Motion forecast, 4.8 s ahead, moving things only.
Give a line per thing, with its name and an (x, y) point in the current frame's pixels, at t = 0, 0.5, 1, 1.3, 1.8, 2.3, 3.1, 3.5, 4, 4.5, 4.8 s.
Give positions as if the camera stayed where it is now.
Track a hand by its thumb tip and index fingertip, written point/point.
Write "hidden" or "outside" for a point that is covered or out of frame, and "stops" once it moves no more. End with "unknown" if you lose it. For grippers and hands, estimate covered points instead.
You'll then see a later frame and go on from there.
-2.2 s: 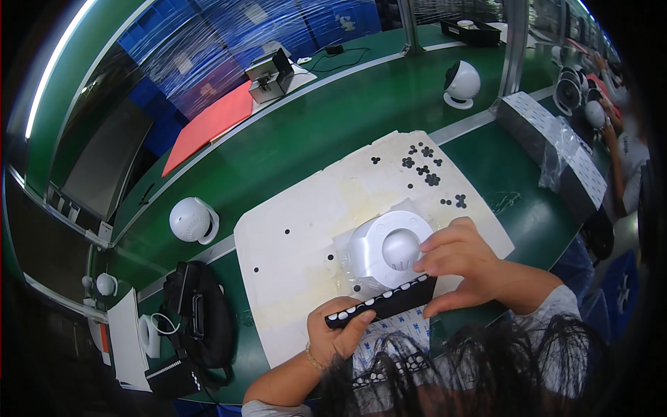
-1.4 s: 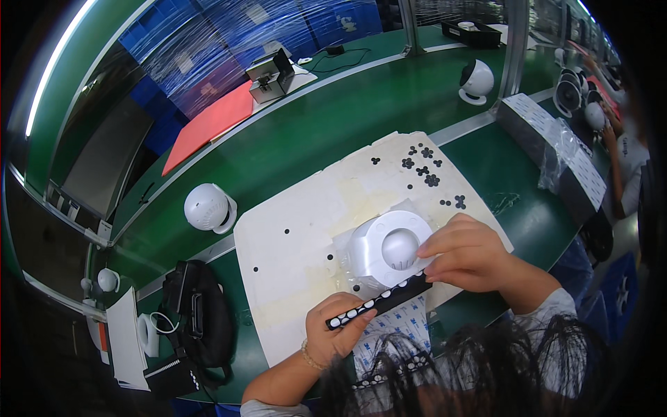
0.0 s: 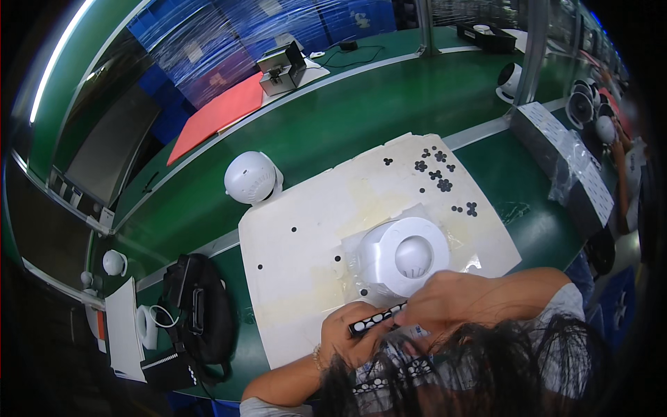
black adhesive pad sheet: (379, 317) (415, 309) (416, 312) (416, 311) (416, 310) (410, 311) (399, 314) (407, 308) (396, 314) (401, 310) (404, 309)
left hand: (390, 322)/(387, 310) (389, 339)/(387, 297) (380, 340)/(392, 306) (378, 337)/(397, 317) (382, 331)/(397, 309) (383, 330)/(394, 312) (384, 330)/(392, 308) (388, 322)/(390, 307) (387, 320)/(385, 308) stops
right hand: (417, 340)/(392, 321) (443, 232)/(442, 174) (443, 242)/(442, 211) (420, 245)/(419, 191) (409, 248)/(409, 200) (418, 258)/(408, 237) (417, 297)/(413, 289) (437, 320)/(437, 279) (437, 315)/(435, 302) (443, 310)/(443, 298) (448, 311)/(449, 295)

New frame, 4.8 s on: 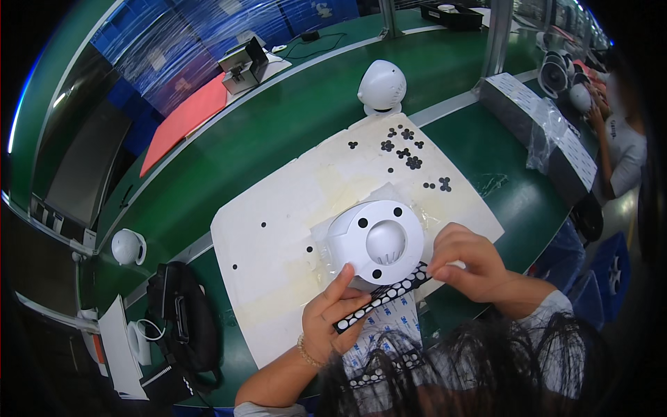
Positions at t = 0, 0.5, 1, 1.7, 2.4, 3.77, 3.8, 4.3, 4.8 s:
black adhesive pad sheet: (384, 295) (385, 295) (385, 298) (387, 300) (392, 289) (355, 292) (355, 289) (356, 289) (359, 298)
white round speaker with ring base: (376, 242) (377, 240) (377, 240) (374, 239) (334, 93) (369, 57) stops
left hand: (364, 310)/(364, 297) (361, 312)/(365, 298) (359, 314)/(364, 295) (362, 316)/(367, 297) (348, 284)/(357, 277) (344, 305)/(337, 296) (345, 304)/(337, 296) (344, 304)/(337, 303) (355, 307)/(344, 305)
right hand: (430, 293)/(429, 276) (433, 273)/(433, 262) (420, 259)/(422, 256) (423, 259)/(419, 229) (353, 121)/(355, 116) (394, 282)/(375, 255) (394, 279)/(376, 252) (412, 269)/(408, 266) (408, 286)/(383, 280)

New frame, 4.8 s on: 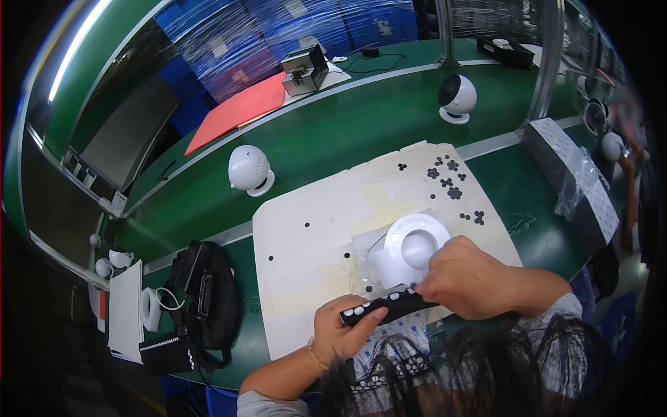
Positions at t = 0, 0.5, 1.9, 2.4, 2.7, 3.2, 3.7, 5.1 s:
black adhesive pad sheet: (390, 304) (390, 304) (424, 309) (419, 308) (419, 310) (414, 312) (410, 313) (420, 307)
left hand: (383, 313)/(372, 310) (387, 313)/(379, 308) (392, 327)/(404, 316) (396, 330)/(404, 315) (396, 330)/(403, 310) (402, 327)/(402, 310) (404, 327)/(401, 310) (394, 329)/(394, 311)
right hand: (434, 300)/(417, 289) (429, 339)/(421, 336) (415, 252)/(404, 206) (426, 265)/(414, 242) (436, 287)/(437, 282) (435, 291)/(432, 285) (425, 324)/(416, 321) (443, 266)/(437, 255)

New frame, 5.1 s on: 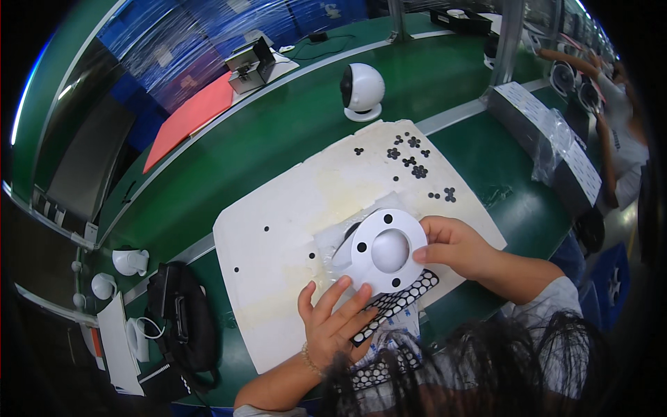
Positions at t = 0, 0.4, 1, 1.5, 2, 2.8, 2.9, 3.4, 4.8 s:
black adhesive pad sheet: (397, 303) (399, 301) (400, 295) (396, 295) (396, 312) (377, 305) (378, 305) (372, 305) (397, 303)
white round speaker with ring base: (381, 250) (321, 113) (333, 103) stops
white round speaker with ring base: (362, 91) (362, 91) (392, 78) (404, 74) (384, 242) (380, 251) stops
left hand: (373, 330)/(370, 311) (377, 327)/(381, 303) (388, 318)/(388, 292) (377, 318)/(380, 285) (374, 336)/(380, 309) (364, 319)/(355, 315) (366, 320)/(357, 315) (357, 316)/(349, 315) (370, 332)/(372, 314)
right hand: (416, 258)/(407, 245) (341, 144)/(330, 136) (393, 110)/(402, 102) (398, 106)/(402, 95) (402, 206)/(396, 206) (417, 301)/(405, 282) (420, 299)/(411, 284) (437, 282)/(437, 280) (414, 229)/(400, 172)

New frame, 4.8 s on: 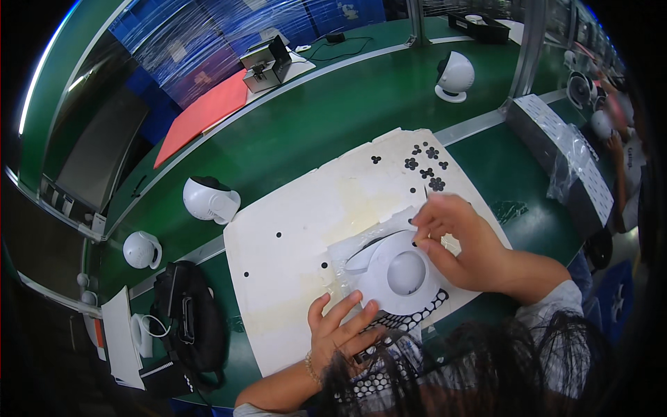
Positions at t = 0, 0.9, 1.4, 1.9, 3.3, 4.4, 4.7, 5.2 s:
white round speaker with ring base: (394, 271) (384, 278) (385, 279) (385, 280) (406, 274) (433, 92) stops
white round speaker with ring base: (210, 199) (210, 199) (210, 199) (210, 199) (210, 199) (210, 199) (210, 199) (394, 101)
left hand: (378, 344)/(381, 326) (380, 336)/(387, 325) (382, 337)/(388, 321) (391, 337)/(389, 319) (379, 337)/(385, 316) (381, 339)/(388, 314) (379, 336)/(390, 315) (384, 335)/(387, 321)
right hand: (429, 246)/(420, 191) (399, 260)/(383, 205) (420, 296)/(420, 290) (417, 303)/(415, 299) (441, 282)/(440, 277) (426, 127)/(426, 124) (339, 165)/(347, 145) (421, 95)/(419, 92)

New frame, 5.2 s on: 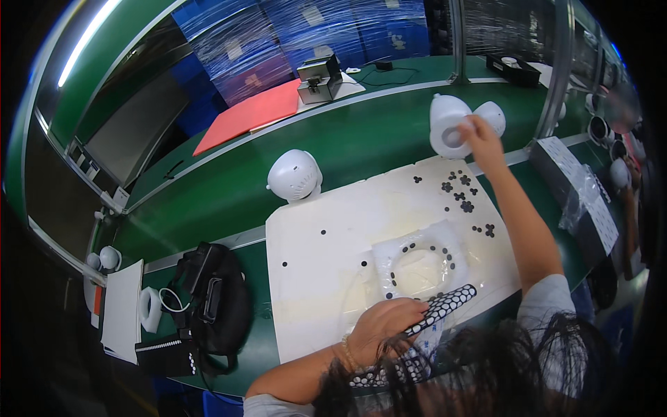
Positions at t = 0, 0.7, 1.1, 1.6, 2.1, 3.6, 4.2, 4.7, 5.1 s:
black adhesive pad sheet: (440, 309) (432, 310) (412, 322) (405, 323) (416, 317) (432, 321) stops
white round speaker with ring base: (451, 126) (431, 266) (431, 266) (431, 266) (431, 266) (420, 273) (431, 266) stops
left hand: (414, 330)/(420, 313) (406, 330)/(413, 311) (404, 329)/(408, 313) (404, 329)/(407, 314) (409, 332)/(412, 317) (414, 342)/(415, 327) (417, 336)/(415, 324) stops
right hand: (462, 127)/(460, 125) (459, 270)/(464, 240) (431, 326)/(431, 320) (424, 334)/(414, 326) (437, 334)/(432, 326) (428, 272)/(418, 239) (456, 295)/(456, 291) (454, 298)/(455, 292) (453, 321)/(452, 305)

